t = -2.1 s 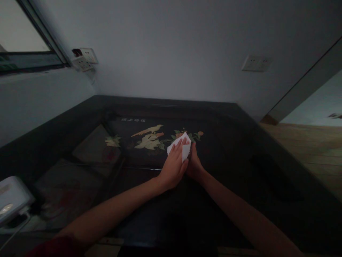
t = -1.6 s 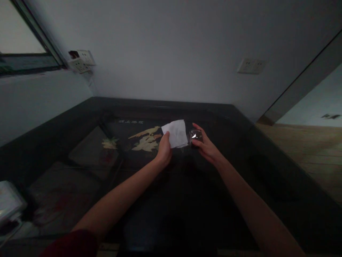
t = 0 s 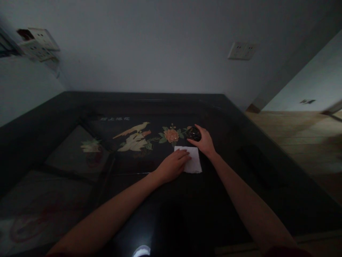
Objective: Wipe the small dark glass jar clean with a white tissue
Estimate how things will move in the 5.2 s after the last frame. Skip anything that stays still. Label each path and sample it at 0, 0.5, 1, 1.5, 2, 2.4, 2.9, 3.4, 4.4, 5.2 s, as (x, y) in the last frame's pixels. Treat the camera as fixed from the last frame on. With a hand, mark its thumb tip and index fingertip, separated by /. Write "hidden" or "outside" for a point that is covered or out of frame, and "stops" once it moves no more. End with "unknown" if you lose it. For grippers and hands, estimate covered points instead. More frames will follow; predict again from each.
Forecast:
white tissue: (190, 159) (190, 158) (198, 155) (201, 156) stops
left hand: (184, 164)/(192, 159) (187, 169)/(195, 159) (205, 163)/(206, 153) (209, 167)/(214, 154) (210, 163)/(215, 153) (169, 156)/(164, 166) (167, 170)/(161, 180) (168, 175)/(166, 185) stops
right hand: (188, 139)/(194, 124) (191, 137)/(197, 123) (214, 124)/(207, 127) (213, 124)/(206, 127) (214, 121)/(209, 124) (173, 147)/(178, 159) (162, 172)/(170, 183) (162, 174)/(167, 188) stops

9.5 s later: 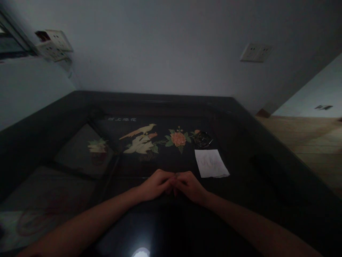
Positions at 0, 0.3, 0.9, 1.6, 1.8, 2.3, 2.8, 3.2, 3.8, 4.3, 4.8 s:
left hand: (178, 179)/(173, 193) (177, 180)/(173, 193) (177, 180)/(173, 192) (178, 180)/(173, 192) (178, 180)/(173, 192) (178, 180)/(173, 192) (178, 179)/(173, 192) (177, 179)/(172, 190) (176, 173)/(173, 181) (197, 148)/(194, 134) (207, 147)/(200, 130)
right hand: (171, 180)/(175, 196) (171, 180)/(175, 196) (171, 180)/(174, 196) (172, 180)/(175, 196) (171, 180)/(175, 196) (171, 180)/(176, 196) (171, 180)/(176, 196) (171, 180)/(175, 195) (177, 176)/(178, 183) (215, 161)/(213, 159) (206, 172)/(204, 157)

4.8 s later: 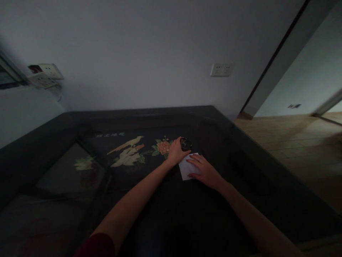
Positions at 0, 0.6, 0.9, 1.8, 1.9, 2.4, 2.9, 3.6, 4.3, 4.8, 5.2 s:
small dark glass jar: (185, 144) (137, 145) (126, 146) (127, 148) (126, 147) (127, 149) (129, 149) stops
white tissue: (189, 166) (188, 162) (187, 159) (120, 173) (119, 180) (117, 180) (116, 178) (117, 174) stops
left hand: (189, 152)/(182, 137) (144, 150)/(136, 138) (132, 150)/(124, 141) (134, 152)/(127, 141) (134, 152)/(127, 141) (134, 153)/(128, 141) (133, 154)/(130, 139) (134, 169)/(135, 166) (162, 184)/(154, 195) (161, 187)/(160, 201) (161, 187)/(158, 201)
right hand: (188, 174)/(186, 161) (189, 167)/(186, 163) (189, 164)/(187, 161) (120, 181)/(120, 178) (117, 186)/(118, 179) (118, 194)/(116, 181) (115, 190)/(114, 177) (155, 181)/(151, 183) (163, 175)/(167, 186) (158, 181)/(166, 194) (158, 183)/(166, 193)

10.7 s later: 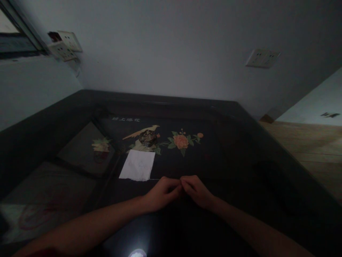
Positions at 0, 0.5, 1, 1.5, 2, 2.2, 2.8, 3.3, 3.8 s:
small dark glass jar: (149, 138) (149, 138) (149, 138) (149, 138) (148, 138) (149, 137) (168, 145) (175, 153) (172, 151)
white tissue: (138, 165) (138, 165) (138, 165) (138, 165) (140, 166) (144, 165) (194, 147) (193, 148) (186, 151)
left hand: (184, 187)/(179, 198) (184, 186)/(179, 198) (175, 169)/(171, 182) (145, 139)/(141, 129) (150, 145)/(144, 131) (152, 144)/(145, 131) (171, 154)/(167, 139) (177, 164)/(173, 143) (178, 162)/(175, 141)
right hand: (180, 181)/(186, 192) (180, 181)/(186, 191) (175, 177)/(176, 188) (144, 164)/(145, 155) (142, 163)/(147, 153) (148, 162)/(150, 159) (197, 146)/(196, 146) (197, 149)/(198, 144) (192, 149)/(193, 146)

